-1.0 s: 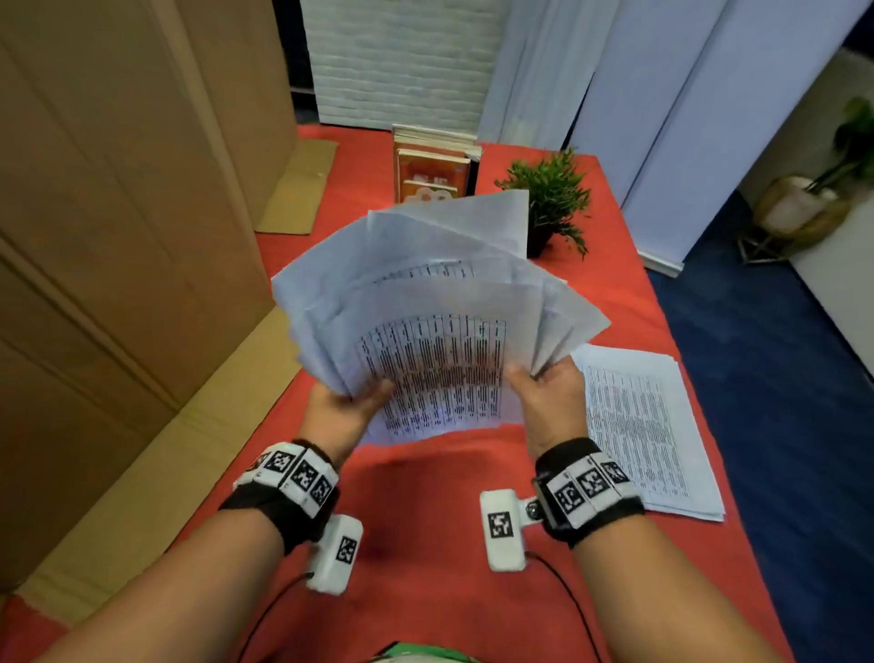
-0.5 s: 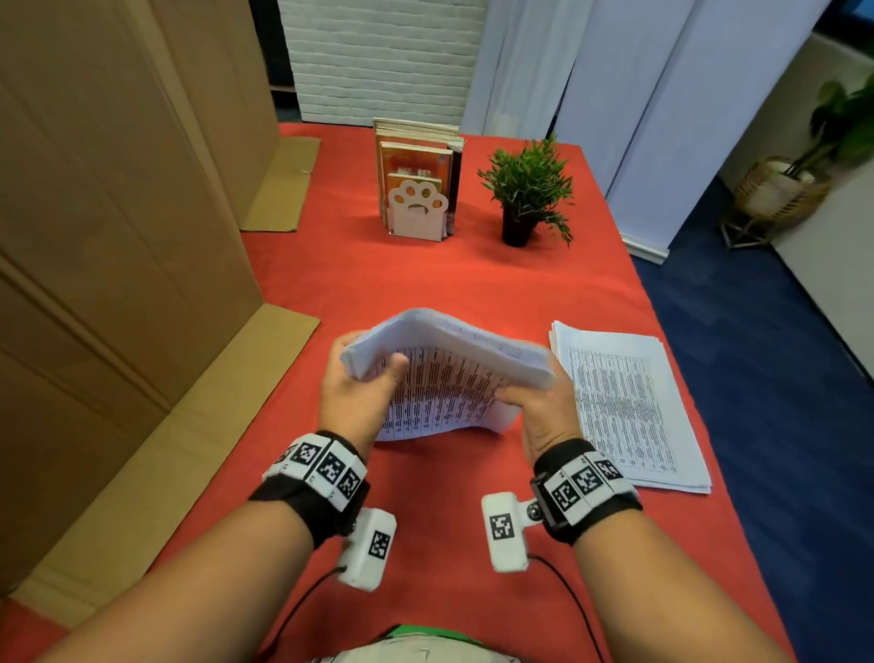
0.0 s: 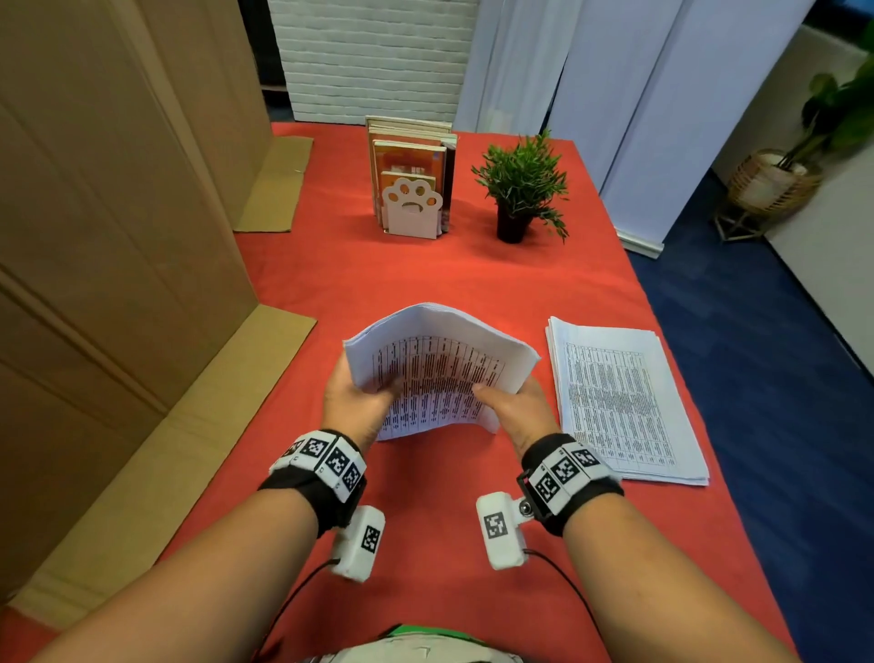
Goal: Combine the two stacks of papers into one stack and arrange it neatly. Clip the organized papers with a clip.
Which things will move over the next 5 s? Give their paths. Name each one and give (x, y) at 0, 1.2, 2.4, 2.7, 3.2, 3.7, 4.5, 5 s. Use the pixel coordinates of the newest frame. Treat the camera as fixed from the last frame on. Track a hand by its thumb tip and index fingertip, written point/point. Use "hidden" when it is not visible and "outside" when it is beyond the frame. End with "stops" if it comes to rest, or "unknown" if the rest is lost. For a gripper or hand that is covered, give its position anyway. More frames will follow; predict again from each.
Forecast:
stack of printed papers: (437, 372) (517, 427) (450, 437) (452, 422) (502, 468) (507, 474) (525, 404) (513, 397)
stack of printed papers: (624, 399) (624, 399) (613, 395) (571, 391) hidden hidden hidden hidden
left hand: (403, 378)/(385, 347) (477, 462)/(471, 441) (412, 478)/(404, 454) (415, 464)/(412, 441) (460, 494)/(443, 473) (449, 472)/(440, 443) (460, 369)/(428, 322) (481, 403)/(438, 359)
right hand: (477, 390)/(478, 367) (679, 457)/(710, 444) (657, 449)/(681, 434) (614, 433)/(617, 414) (595, 485)/(592, 468) (569, 505)/(558, 486) (610, 394)/(623, 317) (563, 406)/(580, 357)

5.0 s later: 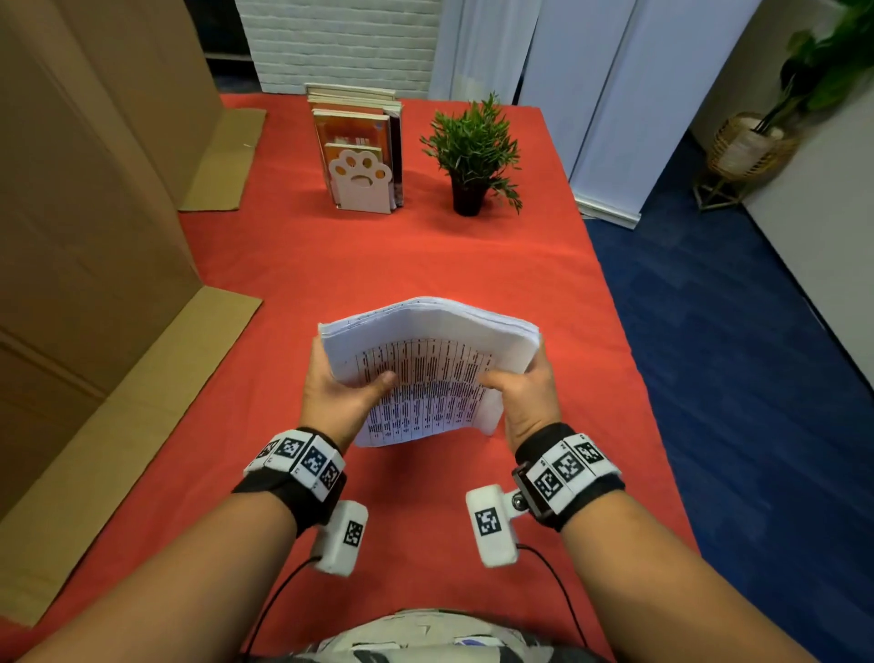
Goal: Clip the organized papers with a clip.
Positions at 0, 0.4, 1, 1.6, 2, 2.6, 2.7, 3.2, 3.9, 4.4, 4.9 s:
stack of printed papers: (429, 370) (436, 385) (426, 489) (425, 492) (427, 495) (432, 491) (429, 484) (438, 480) (437, 375) (486, 334) (479, 290)
purple binder clip: hidden hidden (576, 503) (501, 442) (477, 376) (463, 374) (458, 365) (474, 373) (411, 290) (486, 276) (477, 238)
left hand: (398, 378)/(357, 335) (379, 380)/(387, 367) (379, 466)/(367, 446) (377, 469)/(368, 455) (383, 464)/(379, 464) (389, 455)/(373, 460) (387, 449)/(376, 454) (387, 446)/(386, 446) (361, 410)/(333, 388) (345, 492)/(316, 431) (348, 494)/(315, 432)
right hand: (474, 377)/(494, 328) (483, 373)/(482, 362) (579, 502)/(590, 486) (503, 433)/(504, 446) (490, 370)/(473, 357) (474, 369)/(475, 370) (471, 377)/(476, 379) (458, 383)/(466, 333) (523, 417)/(507, 412) (552, 387)/(538, 381) (517, 372)/(529, 361)

